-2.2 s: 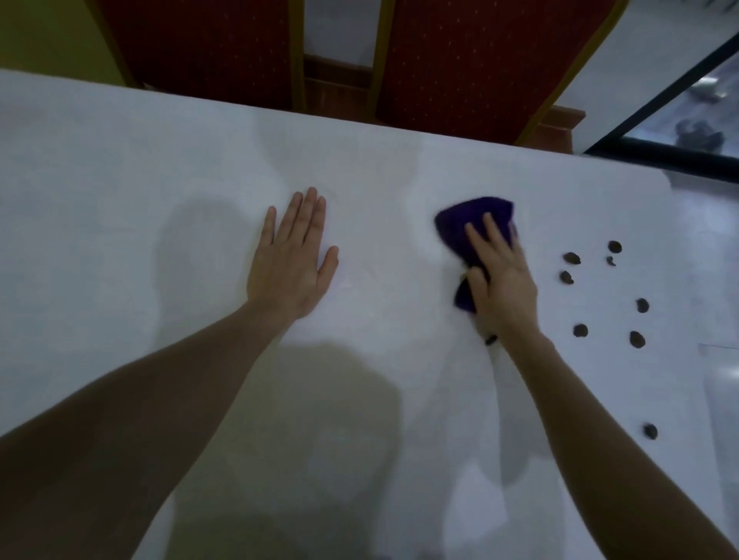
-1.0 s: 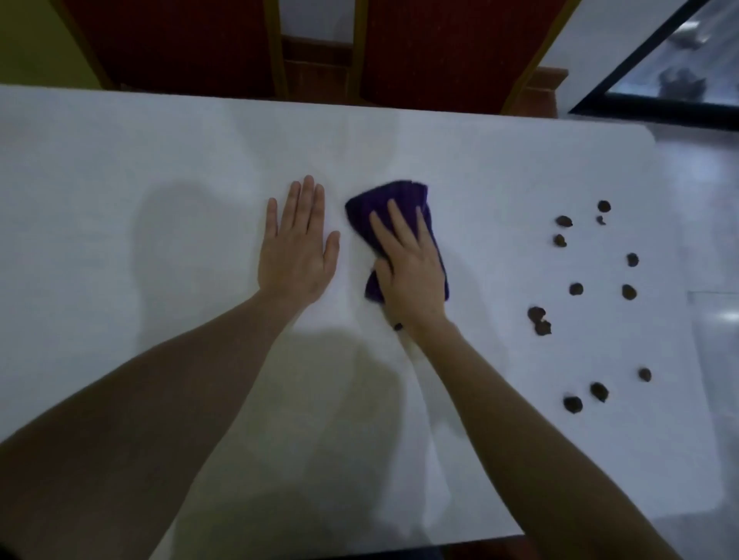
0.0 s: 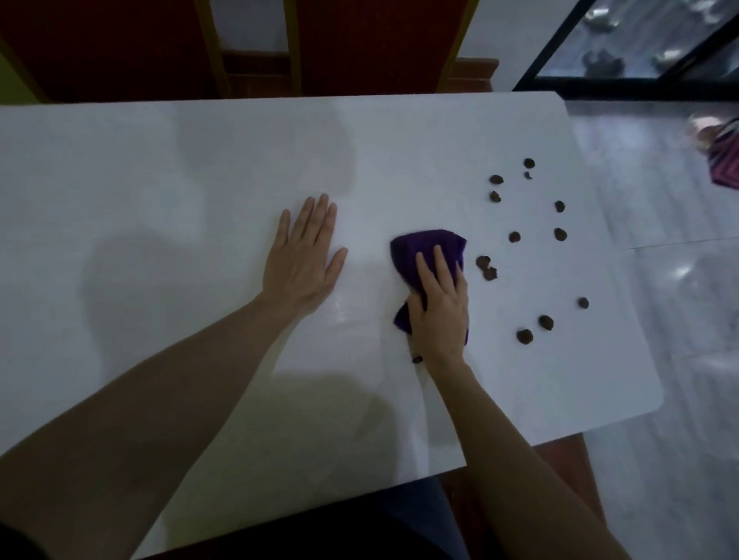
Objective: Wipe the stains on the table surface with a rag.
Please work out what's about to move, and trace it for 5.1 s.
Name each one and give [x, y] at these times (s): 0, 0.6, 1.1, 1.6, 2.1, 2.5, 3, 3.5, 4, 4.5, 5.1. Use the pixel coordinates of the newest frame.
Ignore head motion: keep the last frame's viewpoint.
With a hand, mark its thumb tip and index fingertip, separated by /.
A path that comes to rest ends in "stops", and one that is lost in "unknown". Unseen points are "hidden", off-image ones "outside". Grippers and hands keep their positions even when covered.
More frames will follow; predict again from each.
purple rag: [427, 270] [505, 267] [547, 103] [519, 166] [545, 236] [546, 146] [551, 264] [532, 172] [449, 199] [455, 274] [503, 317]
bunch of small brown scraps: [528, 247] [528, 247] [528, 247] [527, 252] [535, 293] [530, 294] [535, 302] [543, 319] [543, 319] [550, 330] [559, 343]
left hand: [341, 246]/[327, 205] [431, 235]/[408, 197] [447, 212]/[429, 176] [446, 211]/[428, 174] [447, 211]/[429, 176] [444, 212]/[428, 176] [444, 277]/[423, 239] [428, 295]/[405, 257] [418, 298]/[392, 261] [432, 356]/[399, 323] [412, 354]/[376, 322]
right hand: [417, 291]/[423, 255] [515, 285]/[519, 244] [561, 115]/[552, 82] [539, 187]/[513, 167] [570, 242]/[548, 222] [559, 169]/[544, 142] [571, 289]/[550, 266] [555, 184]/[543, 147] [462, 219]/[437, 194] [480, 292]/[447, 289] [527, 308]/[495, 308]

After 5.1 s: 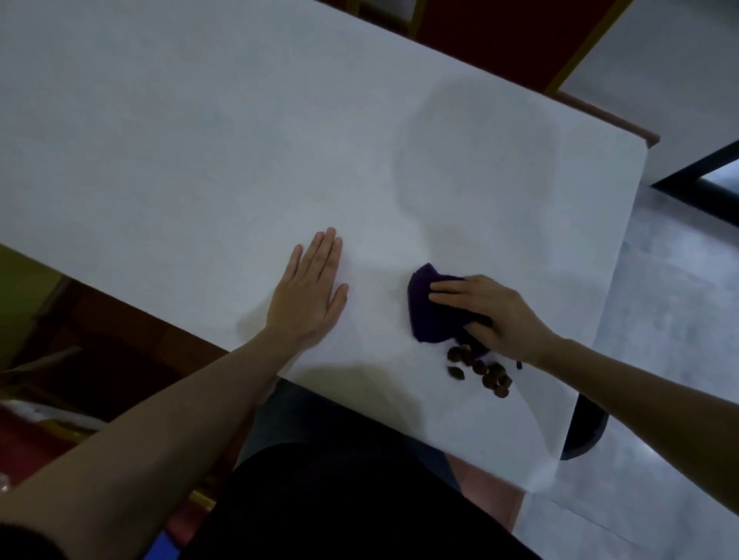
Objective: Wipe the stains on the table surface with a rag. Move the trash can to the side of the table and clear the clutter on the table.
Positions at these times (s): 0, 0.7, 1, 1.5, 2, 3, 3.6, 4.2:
purple rag: [441, 307] [420, 148] [300, 113] [417, 235] [356, 283] [442, 322] [435, 324] [435, 324]
bunch of small brown scraps: [480, 369] [490, 382] [490, 382] [490, 382] [490, 382] [503, 391] [478, 375] [478, 375]
left hand: [343, 281]/[335, 240] [239, 228]/[229, 192] [218, 220]/[206, 183] [213, 225]/[206, 188] [271, 235]/[277, 193] [379, 290]/[394, 248] [633, 390]/[646, 354] [637, 412]/[650, 383]
right hand: [468, 312]/[435, 287] [395, 151]/[413, 123] [275, 122]/[279, 98] [381, 247]/[396, 216] [325, 303]/[336, 267] [426, 344]/[459, 315] [677, 509]/[714, 500] [667, 515]/[694, 513]

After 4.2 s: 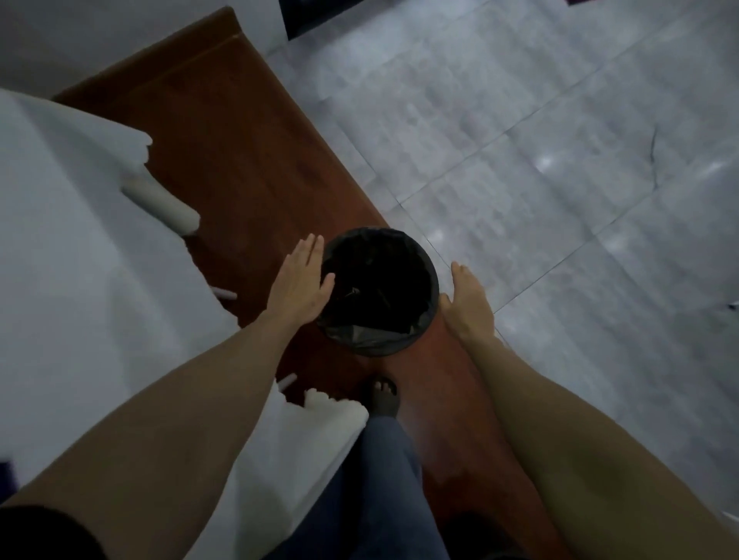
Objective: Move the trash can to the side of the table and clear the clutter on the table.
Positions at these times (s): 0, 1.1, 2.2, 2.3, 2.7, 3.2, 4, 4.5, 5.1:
purple rag: [6, 479] [6, 479] [6, 479] [6, 479] [23, 536] [84, 476] [179, 374] [215, 354] outside
black lined trash can: [376, 291] [380, 287] [351, 282] [334, 290] [322, 326] [312, 339] [310, 351] [320, 347] [329, 344]
bunch of small brown scraps: [156, 459] [156, 459] [156, 459] [156, 459] [156, 459] [177, 435] [254, 359] hidden hidden
left hand: [331, 268]/[315, 233] [322, 296]/[321, 254] [84, 387]/[28, 307] [1, 446]/outside outside [73, 504]/[11, 476] [177, 385]/[147, 341] [220, 361]/[205, 310] outside
right hand: [445, 292]/[458, 262] [443, 293]/[440, 256] [494, 288]/[495, 202] [465, 291]/[464, 210] [434, 319]/[425, 251] [415, 326]/[402, 261] [417, 339]/[406, 275] [424, 338]/[413, 276] [434, 335]/[423, 271]

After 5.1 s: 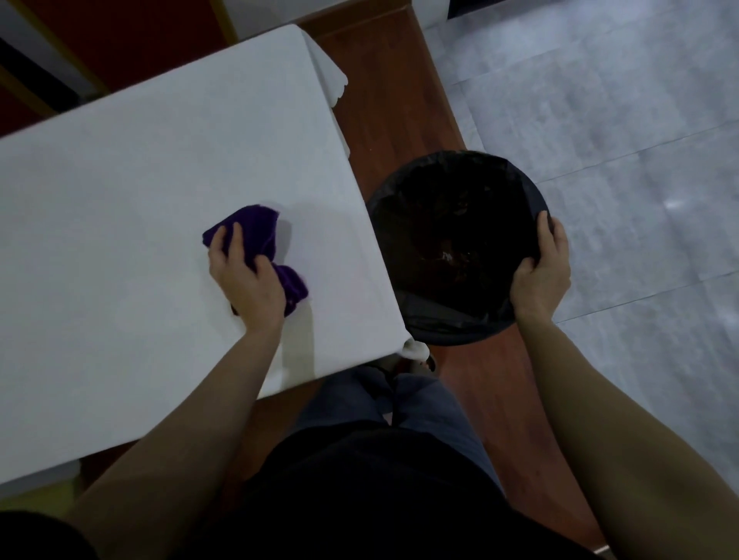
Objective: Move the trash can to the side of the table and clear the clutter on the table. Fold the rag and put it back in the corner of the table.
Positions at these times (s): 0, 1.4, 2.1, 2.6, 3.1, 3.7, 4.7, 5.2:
purple rag: [254, 254] [270, 230] [270, 230] [270, 230] [270, 230] [270, 230] [227, 295] [203, 305]
black lined trash can: [457, 247] [525, 238] [488, 237] [472, 252] stops
left hand: [252, 261]/[232, 228] [445, 204]/[431, 175] [432, 212]/[434, 194] [421, 231]/[424, 216] [428, 234]/[427, 219] [475, 197]/[476, 174] [239, 251]/[234, 240] [228, 263]/[223, 256]
right hand: [536, 265]/[547, 214] [611, 287]/[639, 239] [539, 266]/[556, 242] [515, 278]/[529, 255] [509, 274]/[528, 253] [534, 239]/[561, 216] [267, 291]/[296, 274] [237, 304]/[274, 285]

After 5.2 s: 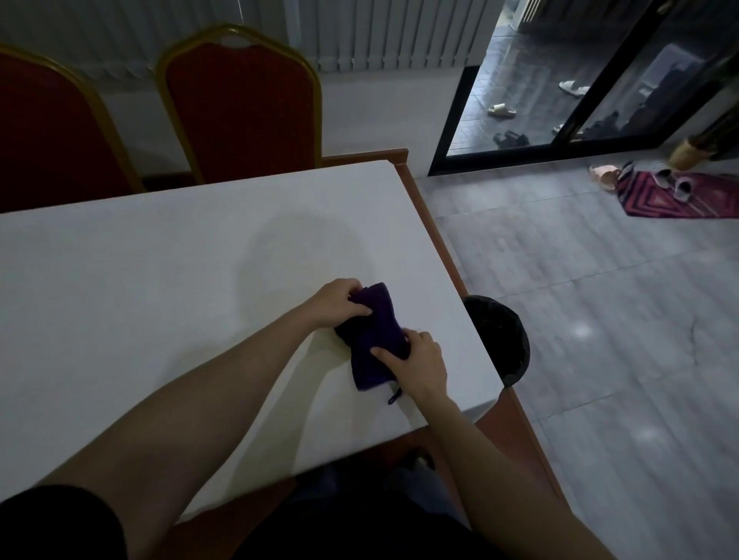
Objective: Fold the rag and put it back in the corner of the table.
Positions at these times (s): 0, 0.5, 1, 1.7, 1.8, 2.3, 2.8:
purple rag: [372, 336] [386, 311] [346, 324] outside outside outside outside
left hand: [372, 309]/[364, 303] [370, 283]/[366, 281] [305, 306]/[297, 302] outside outside outside outside
right hand: [374, 346]/[394, 334] [394, 339]/[395, 322] [370, 312]/[371, 295] [39, 389]/[53, 374] outside outside outside

